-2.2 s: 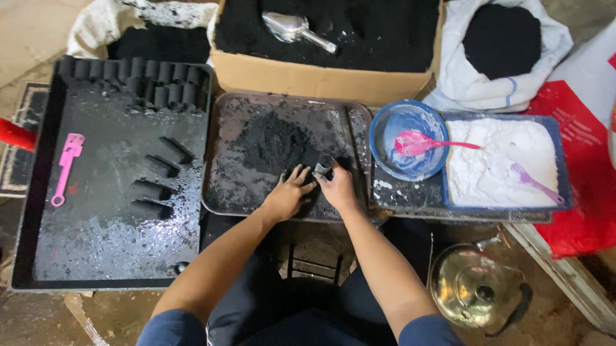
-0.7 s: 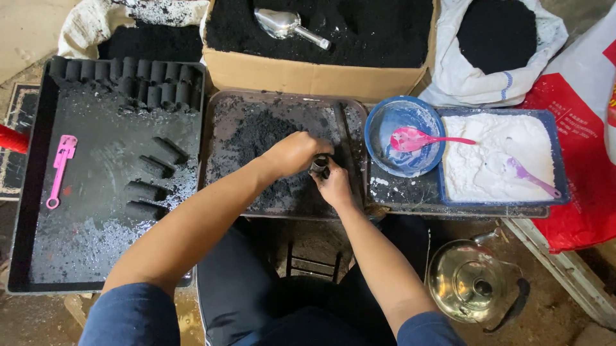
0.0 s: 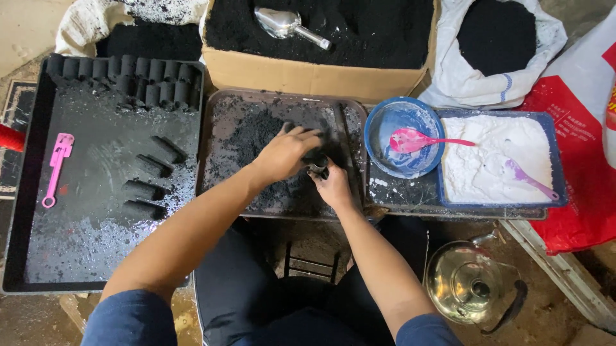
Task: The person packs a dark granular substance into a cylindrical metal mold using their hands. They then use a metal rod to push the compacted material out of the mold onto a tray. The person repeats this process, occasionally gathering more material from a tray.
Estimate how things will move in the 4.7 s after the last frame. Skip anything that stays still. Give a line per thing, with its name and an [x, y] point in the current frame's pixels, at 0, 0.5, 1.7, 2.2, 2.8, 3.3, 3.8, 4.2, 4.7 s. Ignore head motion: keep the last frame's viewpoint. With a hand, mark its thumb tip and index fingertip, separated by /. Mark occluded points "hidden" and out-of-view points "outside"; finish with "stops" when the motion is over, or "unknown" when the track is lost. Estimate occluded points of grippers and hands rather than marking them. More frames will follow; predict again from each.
left hand: [306, 161]/[319, 147] [277, 177]/[289, 160] [313, 178]/[314, 155] [316, 176]/[315, 156] [314, 178]/[314, 157] [315, 180]/[315, 160] [314, 181]/[316, 156] [319, 179]/[320, 159] [318, 177]/[319, 157]
right hand: [312, 170]/[317, 163] [309, 173]/[316, 166] [302, 160]/[321, 153] [308, 168]/[327, 147] [313, 162]/[326, 150] [322, 165]/[324, 146] [324, 167]/[328, 162] [320, 167]/[328, 160] [365, 201]/[351, 204]

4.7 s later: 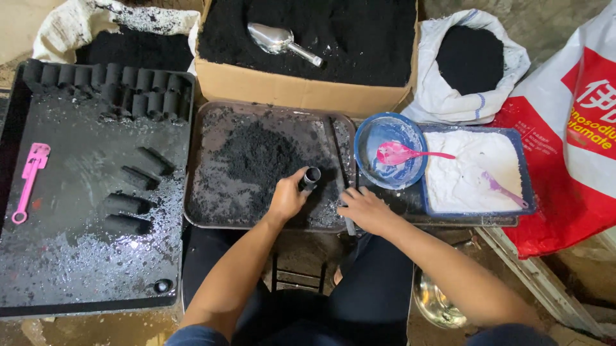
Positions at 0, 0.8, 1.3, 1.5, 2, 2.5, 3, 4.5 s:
long gray metal rod: [340, 177] [330, 179] [363, 167] [367, 161] [395, 148] [365, 144] [359, 141] [349, 136]
right hand: [355, 211]/[341, 214] [329, 207]/[320, 202] [362, 161]/[364, 169] [371, 156]/[368, 163] [420, 135]/[403, 140] [382, 132]/[368, 132] [369, 135]/[361, 120] [351, 119]/[341, 107]

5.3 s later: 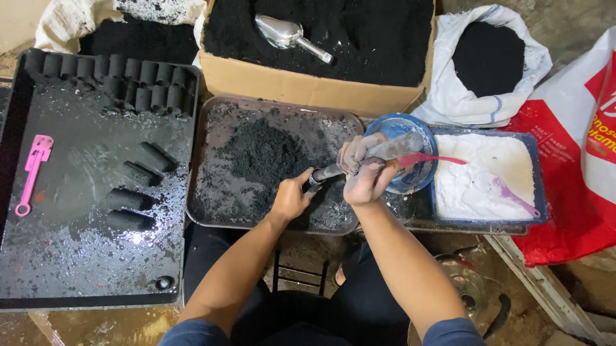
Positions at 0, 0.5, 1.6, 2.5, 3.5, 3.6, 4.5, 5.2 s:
long gray metal rod: [366, 160] [355, 154] [348, 147] [342, 165] [338, 145] [343, 139] [340, 143] [320, 149]
right hand: [374, 159]/[358, 159] [365, 151]/[350, 146] [352, 142]/[338, 135] [343, 169]/[332, 172] [350, 138]/[344, 120] [354, 134]/[350, 116] [343, 141]/[336, 131] [322, 135]/[313, 148]

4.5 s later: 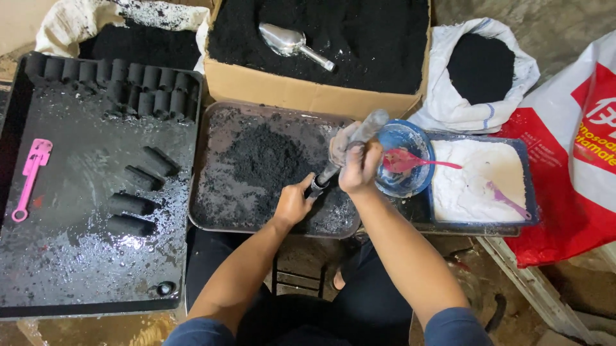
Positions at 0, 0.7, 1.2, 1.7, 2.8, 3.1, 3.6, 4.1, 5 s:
long gray metal rod: [349, 148] [333, 153] [351, 152] [356, 149] [365, 152] [368, 153] [362, 150] [363, 145] [369, 162]
right hand: [352, 145]/[345, 136] [337, 140]/[325, 153] [355, 152]/[345, 153] [361, 155]/[349, 143] [368, 149]/[355, 150] [370, 149]/[356, 149] [368, 146]/[354, 145] [373, 144]/[357, 140] [379, 159]/[356, 161]

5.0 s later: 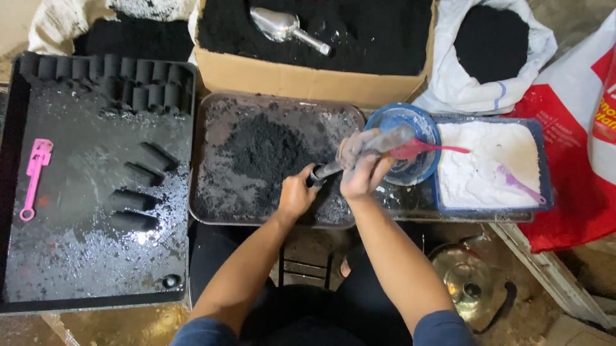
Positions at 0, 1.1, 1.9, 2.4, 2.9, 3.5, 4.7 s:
long gray metal rod: [363, 153] [367, 154] [365, 157] [363, 173] [335, 165] [344, 149] [327, 142]
right hand: [374, 150]/[349, 152] [384, 154]/[368, 149] [373, 159]/[363, 147] [372, 180]/[360, 172] [340, 173]/[331, 164] [349, 149]/[343, 141] [325, 131]/[319, 136]

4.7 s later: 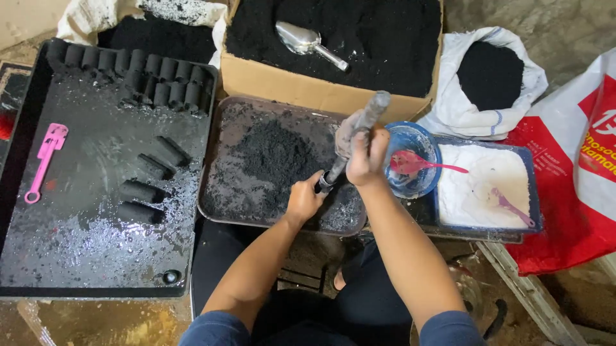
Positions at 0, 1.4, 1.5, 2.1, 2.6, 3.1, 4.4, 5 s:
long gray metal rod: [355, 140] [377, 140] [379, 140] [373, 146] [389, 150] [384, 142] [370, 148] [385, 154]
right hand: [355, 130]/[347, 134] [383, 138]/[369, 127] [384, 140]/[369, 127] [372, 147]/[360, 130] [401, 142]/[378, 145] [398, 135]/[370, 143] [376, 143]/[357, 141] [395, 157]/[376, 149]

